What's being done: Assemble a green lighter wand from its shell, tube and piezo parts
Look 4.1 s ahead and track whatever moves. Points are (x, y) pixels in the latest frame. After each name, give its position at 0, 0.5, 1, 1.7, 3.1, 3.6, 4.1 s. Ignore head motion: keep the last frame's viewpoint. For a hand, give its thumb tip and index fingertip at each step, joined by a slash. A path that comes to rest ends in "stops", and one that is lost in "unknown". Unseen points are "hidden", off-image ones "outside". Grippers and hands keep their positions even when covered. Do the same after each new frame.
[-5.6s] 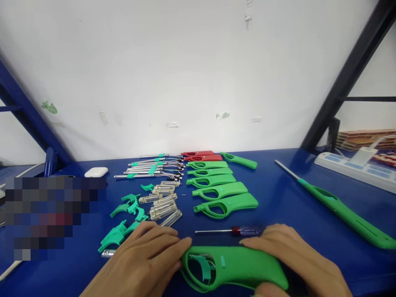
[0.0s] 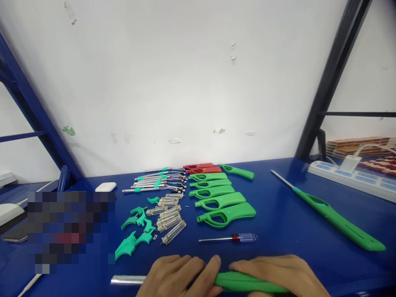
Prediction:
small screwdriver with red and clear handle: (235, 238) (235, 238) (235, 238) (235, 238) (276, 226) (272, 227) (272, 228)
tiny metal screw: (187, 206) (187, 206) (187, 206) hidden (226, 233) hidden hidden

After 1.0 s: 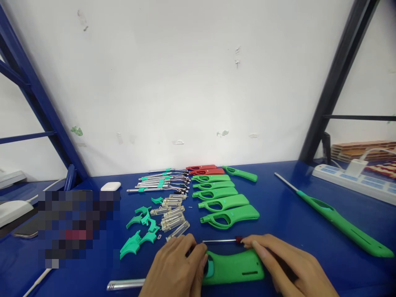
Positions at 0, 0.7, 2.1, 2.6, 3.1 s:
small screwdriver with red and clear handle: (238, 240) (238, 240) (280, 229) (276, 230) (276, 231)
tiny metal screw: (190, 207) hidden (229, 235) hidden hidden
left hand: (197, 253)/(208, 253) (187, 202)/(186, 206) (230, 233)/(243, 233) (227, 236)/(239, 235) (225, 237)/(240, 234)
right hand: (255, 246)/(241, 242) (252, 238)/(244, 228) (308, 222)/(293, 213) (302, 224)/(288, 214) (303, 225)/(289, 215)

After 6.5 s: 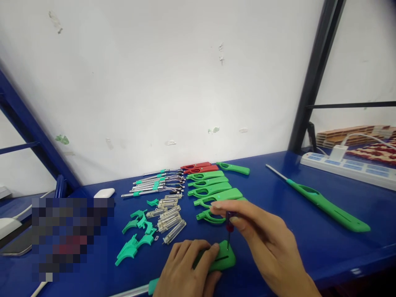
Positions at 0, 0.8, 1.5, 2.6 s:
right hand: (231, 216)/(216, 208) (227, 222)/(221, 209) (225, 225)/(222, 211) (229, 222)/(218, 210)

